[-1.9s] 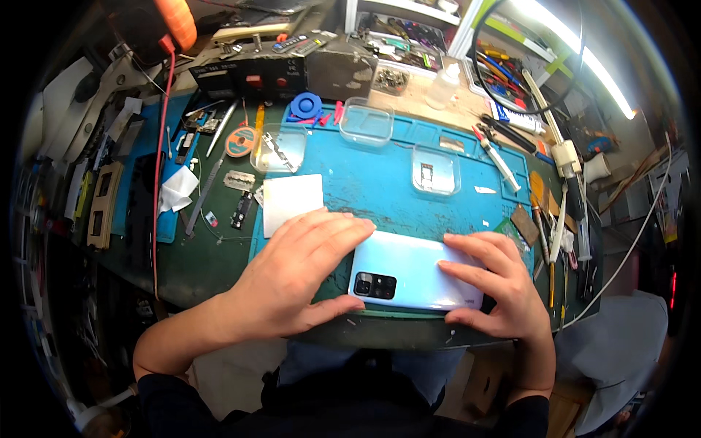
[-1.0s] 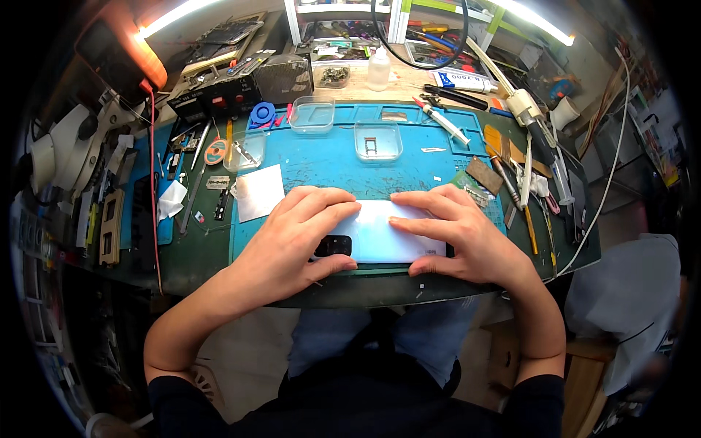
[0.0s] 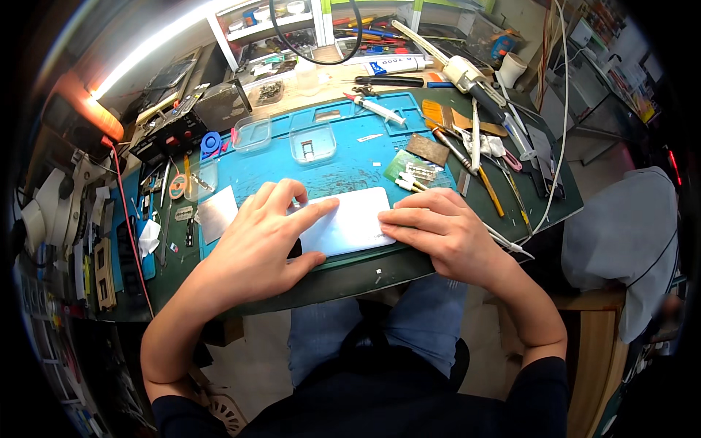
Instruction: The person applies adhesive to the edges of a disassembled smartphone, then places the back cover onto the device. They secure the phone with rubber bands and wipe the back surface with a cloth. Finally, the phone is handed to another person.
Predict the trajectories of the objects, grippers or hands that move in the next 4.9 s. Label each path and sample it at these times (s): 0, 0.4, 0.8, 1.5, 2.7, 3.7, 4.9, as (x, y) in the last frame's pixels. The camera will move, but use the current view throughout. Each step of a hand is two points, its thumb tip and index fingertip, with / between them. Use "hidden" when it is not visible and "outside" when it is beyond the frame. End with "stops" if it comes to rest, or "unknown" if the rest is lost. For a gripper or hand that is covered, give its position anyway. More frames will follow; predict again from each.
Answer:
light blue smartphone: (342, 223) (334, 224) (339, 220) (337, 225) (327, 227) stops
SIM card tray: (307, 148) (307, 148) (307, 148) (314, 152) (327, 122) (318, 141) (320, 144)
white multi-head charging cable: (544, 219) (547, 220) (558, 229) (555, 206) stops
left hand: (318, 259)/(328, 203) (360, 256)/(366, 207) (332, 247)/(334, 209) (342, 253)/(343, 217) (309, 131)/(306, 127) (313, 150)/(314, 142) (313, 149)/(316, 151)
right hand: (416, 241)/(390, 226) (419, 241)/(390, 225) (366, 250)/(352, 211) (312, 144)/(315, 131) (335, 116)/(337, 122) (326, 138)/(323, 138) (329, 139)/(324, 137)

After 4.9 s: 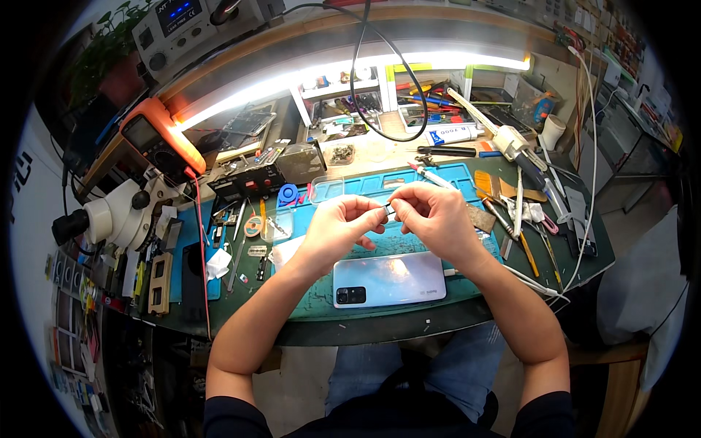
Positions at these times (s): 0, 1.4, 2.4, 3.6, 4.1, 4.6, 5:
SIM card tray: (389, 209) (391, 209) (389, 203) (385, 201) (385, 206) (396, 191) (395, 209)
left hand: (383, 213)/(384, 213) (386, 213)/(390, 215) (369, 201)/(373, 195) (376, 202)/(383, 202) (383, 214)/(384, 207) (352, 316)/(359, 262) (360, 302)/(360, 261)
right hand: (397, 205)/(392, 203) (400, 204)/(393, 202) (400, 200)/(395, 199) (393, 206)/(390, 203) (390, 208)/(391, 202) (402, 192)/(401, 191) (401, 205)/(402, 204)

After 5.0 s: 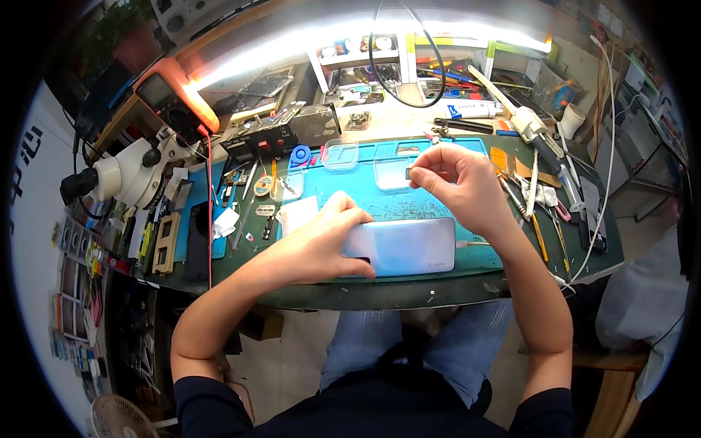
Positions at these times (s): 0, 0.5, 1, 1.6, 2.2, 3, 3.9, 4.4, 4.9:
light blue smartphone: (399, 247) (392, 248) (333, 257) (401, 325) (408, 335) (400, 335) (395, 334) (398, 337) (412, 335)
SIM card tray: (409, 173) (406, 252) (339, 295) hidden hidden hidden hidden hidden hidden
left hand: (365, 267)/(369, 225) (356, 238)/(365, 237) (333, 257)/(342, 227) (409, 341)/(412, 316) (400, 345)/(404, 329) (404, 345)/(408, 330) (401, 346)/(407, 325) (402, 348)/(402, 334) (411, 352)/(407, 327)
right hand: (415, 169)/(415, 169) (413, 245)/(404, 246) (352, 296)/(354, 289) (449, 291)/(440, 285) (438, 329)/(422, 320) (431, 323)/(428, 317) (427, 328)/(419, 316) (420, 301)/(430, 299) (452, 349)/(439, 278)

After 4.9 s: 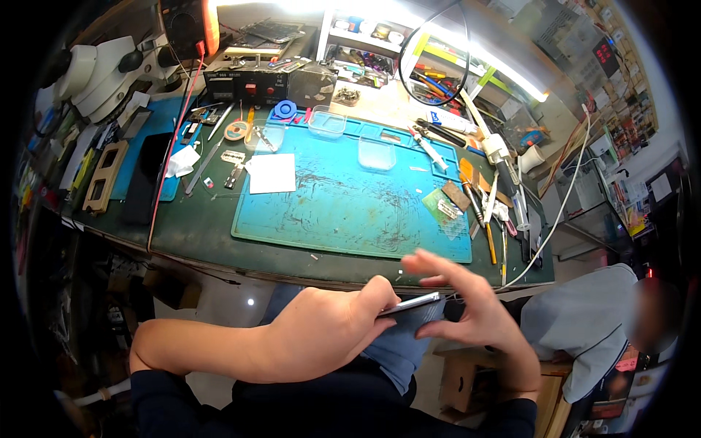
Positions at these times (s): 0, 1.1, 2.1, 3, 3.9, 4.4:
light blue smartphone: (389, 310) (375, 320) (382, 322) (356, 244) (310, 211) (318, 214)
left hand: (385, 327)/(384, 301) (378, 351)/(384, 336) (376, 335)/(379, 320) (316, 221)/(355, 220) (262, 163)/(344, 180) (271, 165)/(348, 189)
right hand: (420, 327)/(418, 256) (421, 327)/(410, 314) (405, 331)/(405, 314) (370, 303)/(358, 283) (395, 290)/(386, 286) (456, 232)/(465, 216)

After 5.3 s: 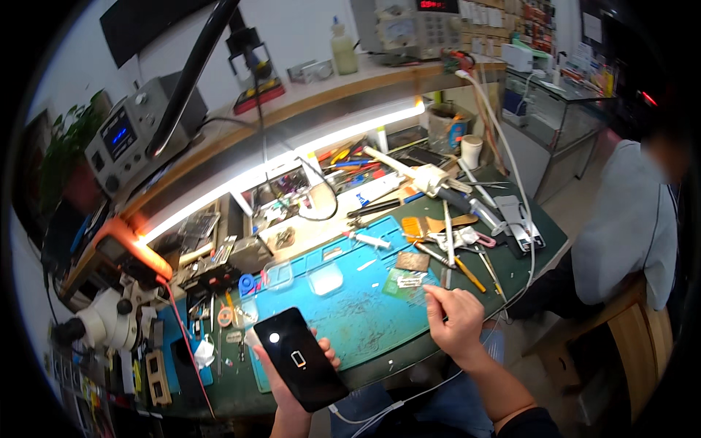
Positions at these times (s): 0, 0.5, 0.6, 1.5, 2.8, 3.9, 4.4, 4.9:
light blue smartphone: (299, 359) (298, 354) (298, 355) (295, 354) (317, 355) (325, 355) (331, 357) (331, 358)
left hand: (250, 345)/(309, 330) (251, 341)/(308, 326) (251, 342)/(307, 326) (250, 339)/(305, 324) (277, 355)/(348, 336) (279, 353)/(355, 336) (285, 354)/(359, 339) (285, 354)/(360, 339)
right hand: (428, 297)/(428, 289) (431, 292)/(429, 286) (431, 294)/(430, 286) (424, 301)/(421, 294) (292, 102)/(305, 92) (285, 110)/(294, 104) (282, 109)/(290, 105) (283, 112)/(290, 108)

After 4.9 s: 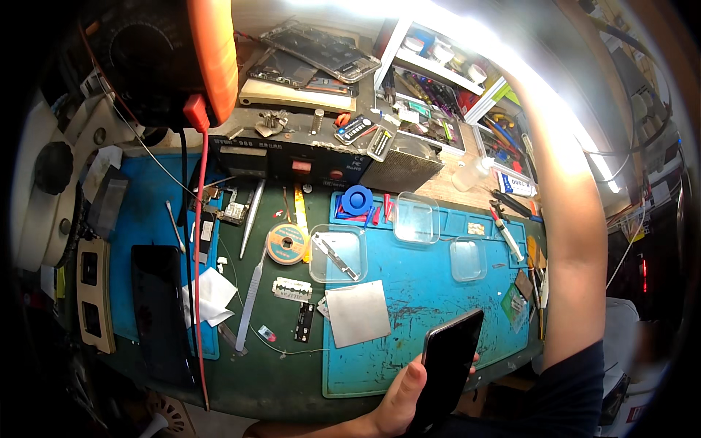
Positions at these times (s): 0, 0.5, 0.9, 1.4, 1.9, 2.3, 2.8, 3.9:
light blue smartphone: (447, 370) (441, 367) (428, 353) (445, 360) (440, 355) (445, 345) (478, 362) (467, 358)
yellow rubber band: hidden hidden hidden (479, 339) (484, 343) (491, 328) stops
yellow rubber band: hidden hidden hidden (479, 347) (479, 356) (499, 333) (537, 310) (511, 337)
left hand: (400, 359)/(457, 344) (400, 350)/(459, 340) (374, 326)/(450, 323) (424, 335)/(466, 325) (409, 319)/(471, 330) (425, 310)/(470, 313) (491, 355)/(489, 331) (481, 351)/(475, 300)
right hand: (483, 26)/(488, 30) (494, 41)/(496, 45) (501, 145)/(492, 156) (498, 318)/(489, 312) (476, 361)/(476, 354) (504, 323)/(507, 318) (542, 312)/(536, 300) (508, 343)/(516, 336)

